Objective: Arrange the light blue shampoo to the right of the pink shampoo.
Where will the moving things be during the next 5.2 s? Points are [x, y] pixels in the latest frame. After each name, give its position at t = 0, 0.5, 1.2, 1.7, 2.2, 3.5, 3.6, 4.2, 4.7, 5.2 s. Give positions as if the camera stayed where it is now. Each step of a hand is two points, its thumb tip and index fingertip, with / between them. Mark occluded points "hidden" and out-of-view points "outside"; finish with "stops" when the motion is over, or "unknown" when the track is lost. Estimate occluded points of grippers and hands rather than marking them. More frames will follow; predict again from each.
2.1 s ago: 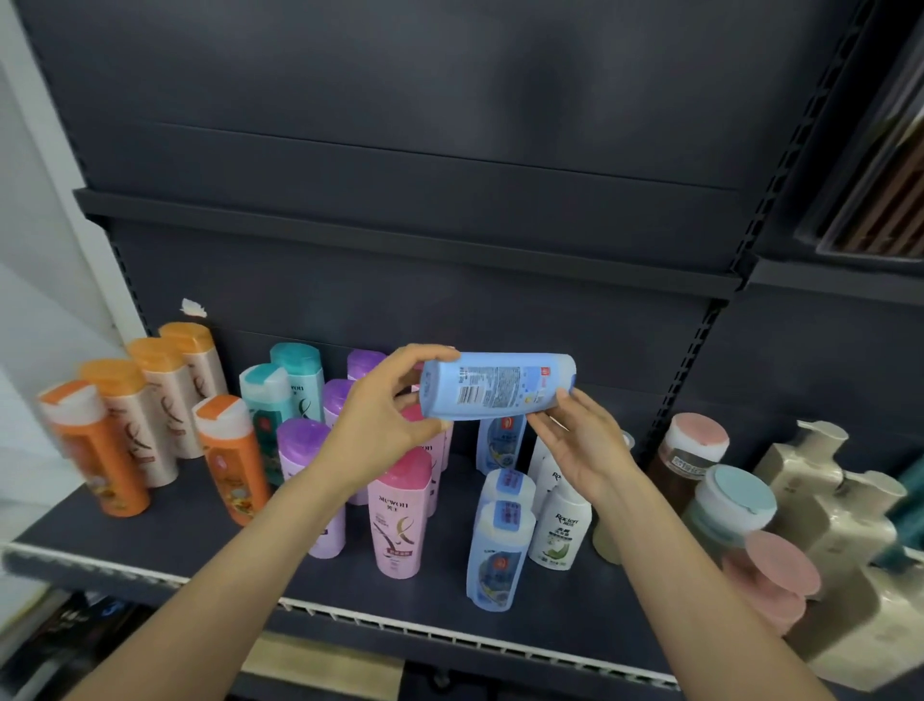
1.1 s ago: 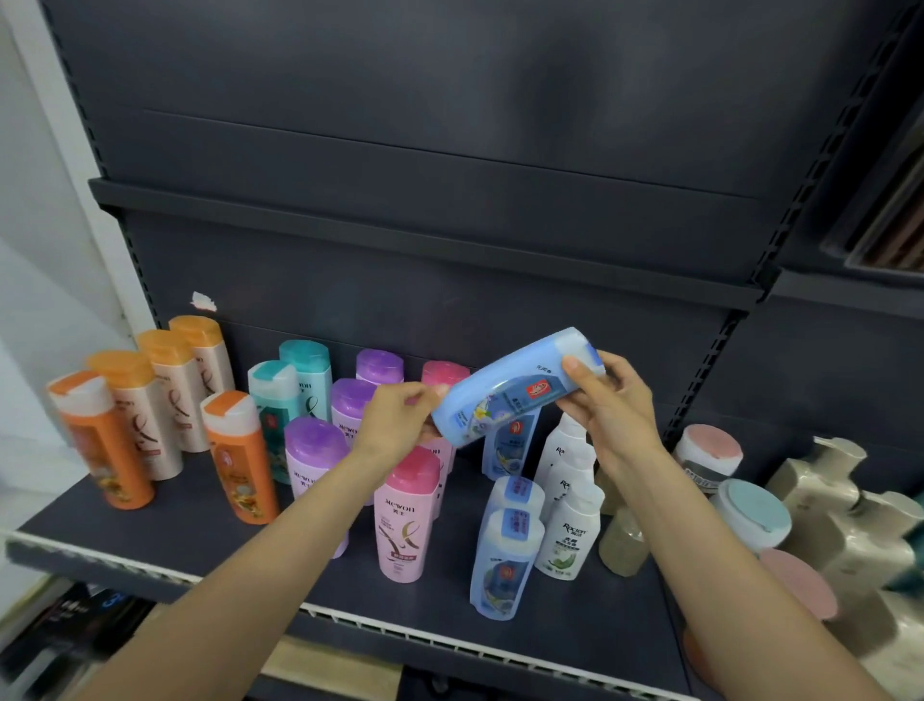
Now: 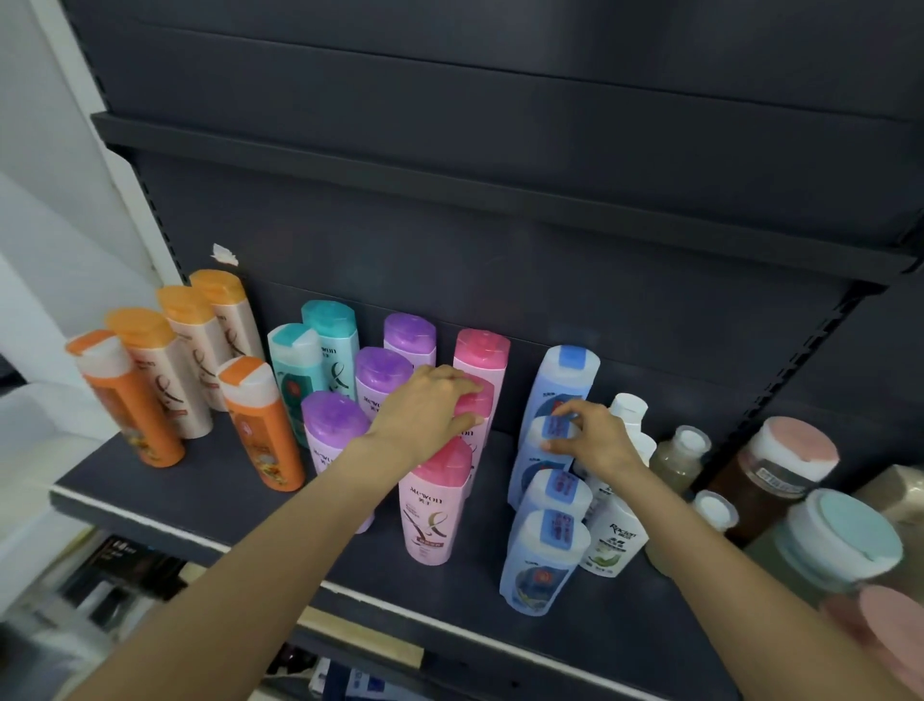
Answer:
light blue shampoo bottle: [559, 390] [559, 390] [551, 394] [599, 357] [602, 361] [568, 344] [563, 347] [578, 345] [611, 342] [578, 362]
left hand: [480, 411]/[482, 374] [477, 388]/[476, 361] [478, 385]/[475, 364] [500, 366]/[498, 339] [499, 334]/[508, 367] [480, 369]/[457, 275] [470, 348]/[452, 294] [465, 329]/[479, 365] [505, 371]/[492, 365] [490, 384]/[488, 347]
right hand: [540, 445]/[552, 418] [569, 393]/[574, 367] [551, 383]/[564, 352] [623, 326]/[646, 293] [715, 348]/[732, 315] [662, 374]/[659, 350] [657, 367]/[646, 356] [665, 329]/[690, 322] [677, 307]/[710, 292] [576, 343]/[609, 315]

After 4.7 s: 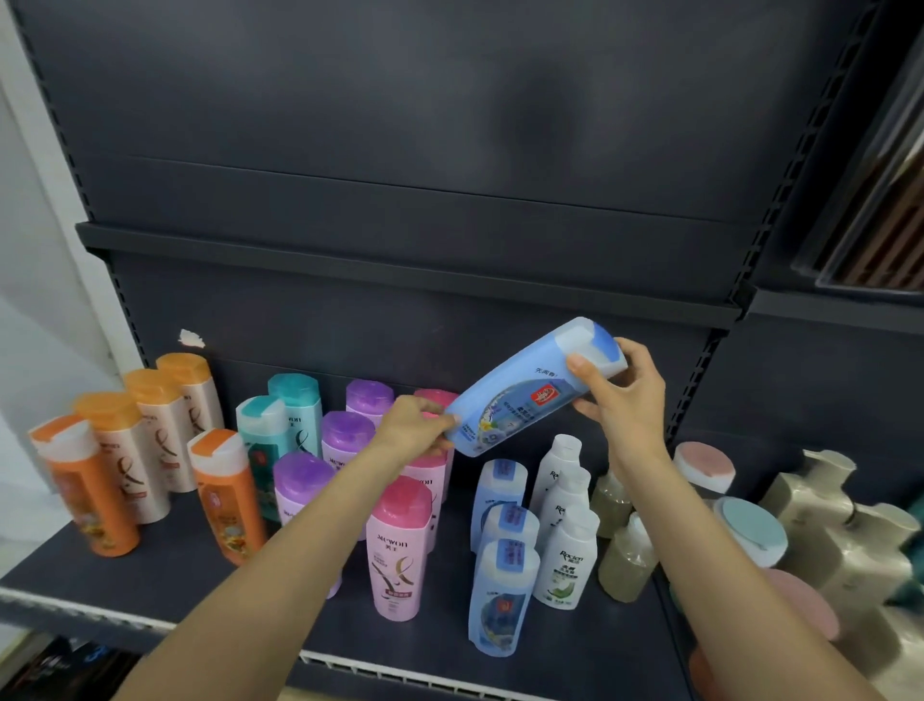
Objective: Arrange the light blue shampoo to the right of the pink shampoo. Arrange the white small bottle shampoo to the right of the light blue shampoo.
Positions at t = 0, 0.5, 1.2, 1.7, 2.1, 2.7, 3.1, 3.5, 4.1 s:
light blue shampoo bottle: [534, 386] [515, 407] [500, 438] stops
small white shampoo bottle: [566, 558] [566, 558] [566, 558] [566, 558] [566, 557] [615, 567] [667, 650] [624, 649] [592, 619]
left hand: [455, 419]/[444, 416] [444, 434]/[441, 402] [445, 434]/[442, 428] [505, 449]/[504, 428] [525, 525]/[523, 489] [550, 537]/[551, 507] [597, 644]/[587, 611] [563, 666]/[557, 650] outside/[536, 590]
right hand: [576, 355]/[599, 343] [512, 392]/[536, 367] [497, 433]/[514, 412] [551, 448]/[547, 415] [570, 539]/[574, 503] [642, 525]/[639, 502] [758, 606]/[748, 582] [747, 644]/[722, 609] [692, 645]/[672, 604]

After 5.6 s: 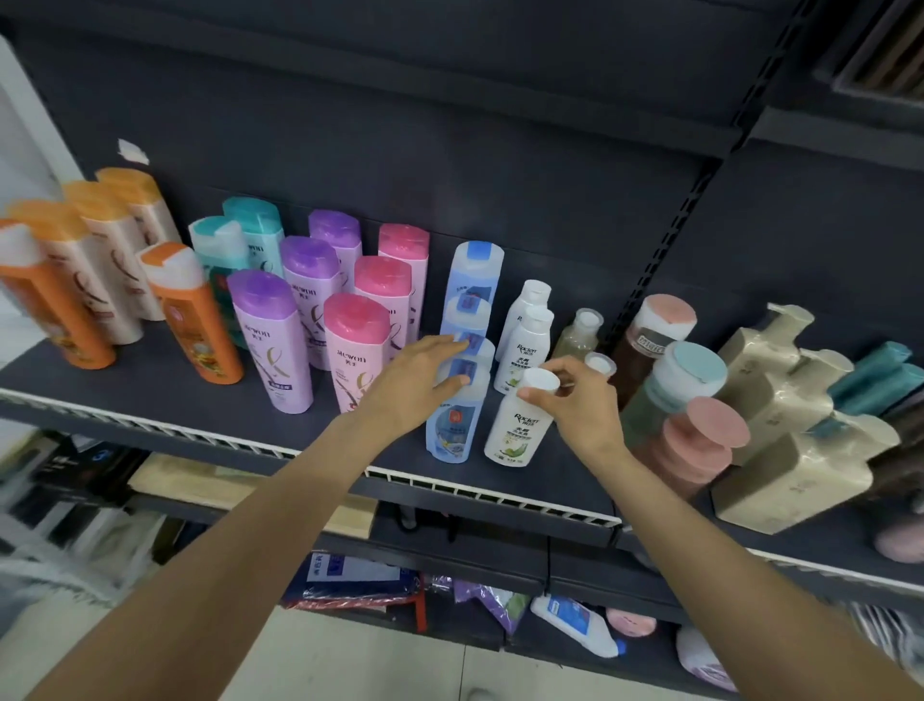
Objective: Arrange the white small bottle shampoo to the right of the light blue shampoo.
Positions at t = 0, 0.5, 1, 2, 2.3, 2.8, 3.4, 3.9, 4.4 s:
small white shampoo bottle: [524, 348] [524, 348] [524, 348] [575, 292] [556, 291] [525, 306] [524, 289] [546, 280] [540, 340]
left hand: [464, 376]/[463, 338] [466, 365]/[463, 342] [473, 350]/[472, 325] [494, 277]/[467, 291] [488, 264]/[497, 299] [498, 332]/[518, 253] [471, 287]/[463, 250] [467, 287]/[476, 306] [470, 336]/[465, 324]
right hand: [520, 389]/[536, 374] [518, 388]/[536, 377] [536, 326]/[548, 296] [644, 258]/[635, 259] [634, 274]/[613, 268] [576, 309]/[560, 303] [600, 283]/[582, 287] [606, 253]/[610, 247] [542, 313]/[559, 300]

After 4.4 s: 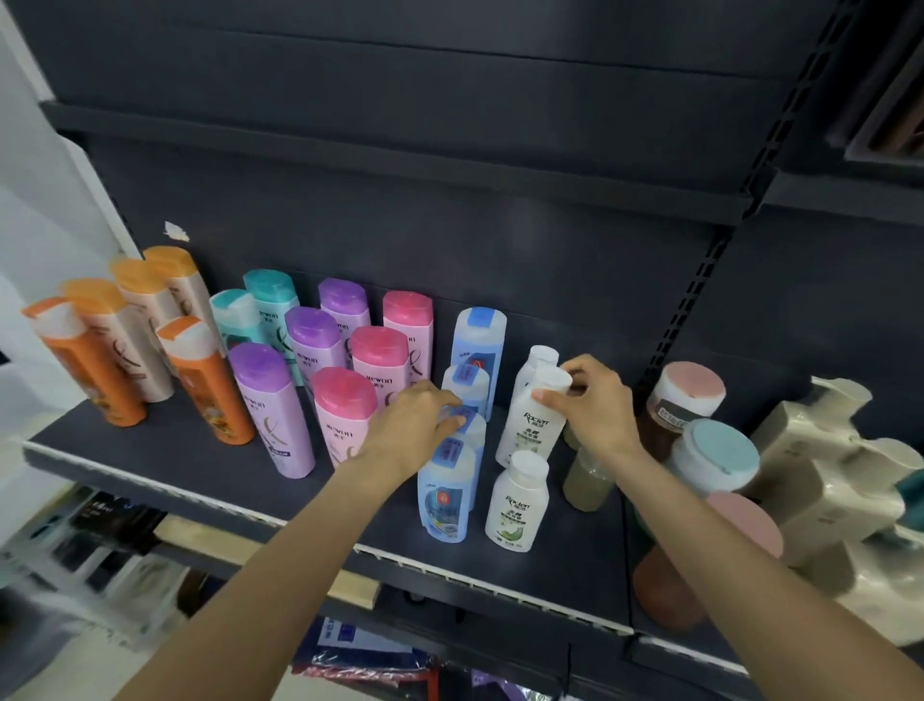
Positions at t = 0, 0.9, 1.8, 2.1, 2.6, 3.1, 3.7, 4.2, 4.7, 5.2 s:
small white shampoo bottle: [533, 418] [524, 443] stops
small white shampoo bottle: [533, 370] [533, 370] [543, 369] [581, 321] [571, 343] [534, 344] [541, 342] [549, 341] [566, 347] [539, 388]
left hand: [458, 412]/[457, 397] [466, 393]/[460, 381] [467, 367]/[465, 351] [491, 334]/[488, 331] [492, 326]/[506, 354] [464, 355]/[448, 296] [483, 377]/[487, 284] [476, 344]/[481, 355] [472, 364]/[477, 356] [471, 383]/[474, 369]
right hand: [534, 389]/[554, 375] [513, 431]/[528, 403] [553, 343]/[557, 333] [632, 277]/[631, 268] [663, 304]/[644, 288] [620, 347]/[616, 321] [620, 341]/[612, 325] [625, 330]/[623, 315] [583, 304]/[606, 300] [531, 361]/[558, 356]

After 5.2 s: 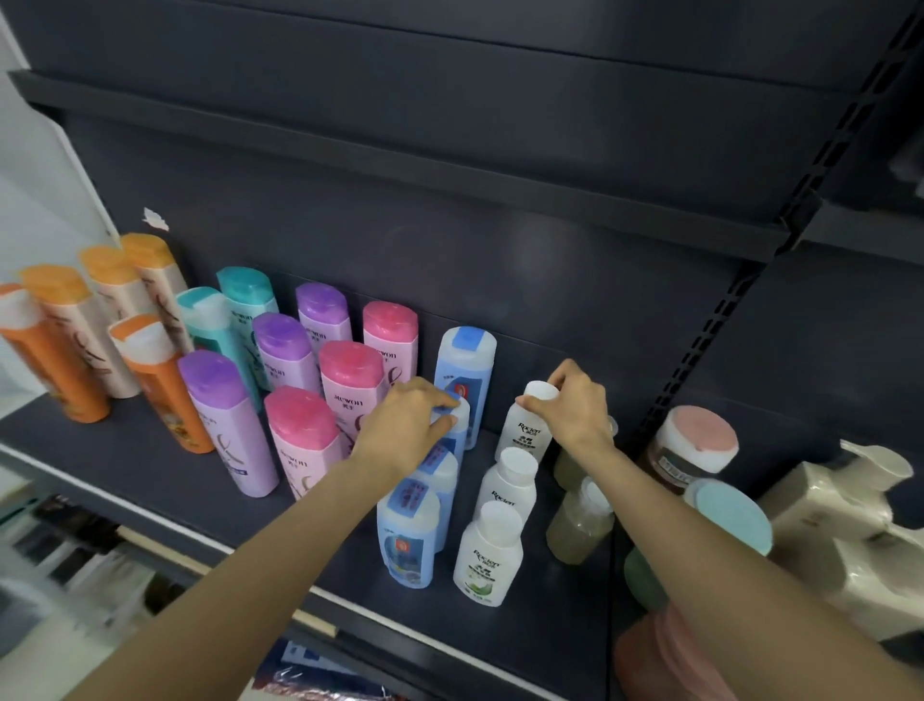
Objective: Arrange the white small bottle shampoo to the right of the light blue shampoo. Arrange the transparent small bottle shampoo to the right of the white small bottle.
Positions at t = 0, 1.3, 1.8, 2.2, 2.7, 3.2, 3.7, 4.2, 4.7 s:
small transparent bottle: [580, 523] [580, 525] [595, 508] [674, 433] [657, 457] [674, 458] [633, 464] [631, 449] [586, 511]
left hand: [448, 415]/[455, 398] [525, 457]/[529, 436] [533, 449]/[532, 431] [581, 389]/[568, 405] [599, 452]/[586, 432] [648, 481]/[642, 462] [612, 538]/[625, 444] [562, 499]/[578, 421] [522, 458]/[527, 430]
right hand: [519, 394]/[550, 390] [571, 490]/[585, 451] [614, 483]/[616, 460] [780, 421]/[766, 416] [787, 468]/[765, 426] [782, 472]/[753, 424] [741, 448]/[707, 429] [725, 414]/[710, 392] [587, 489]/[585, 457]

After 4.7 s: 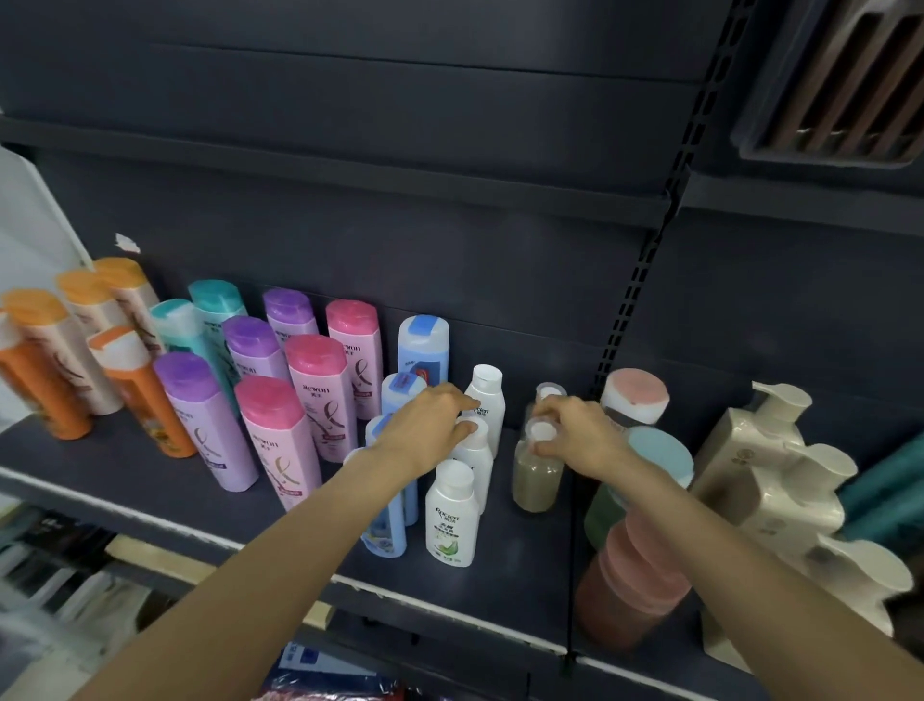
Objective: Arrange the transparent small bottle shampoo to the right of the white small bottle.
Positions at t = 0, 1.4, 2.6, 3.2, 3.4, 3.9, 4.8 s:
small transparent bottle: [537, 467] [529, 486] stops
small transparent bottle: [544, 405] [539, 411] [603, 369] [580, 351] [586, 350] [568, 350] [535, 417]
left hand: [471, 421]/[477, 398] [474, 428]/[480, 404] [565, 395]/[572, 294] [539, 368]/[535, 307] [539, 388]/[531, 310] [537, 386]/[520, 328] [484, 418]/[481, 405]
right hand: [532, 443]/[531, 417] [547, 387]/[546, 369] [664, 357]/[638, 370] [651, 341]/[618, 352] [656, 324]/[628, 336] [632, 322]/[616, 317] [535, 400]/[536, 379]

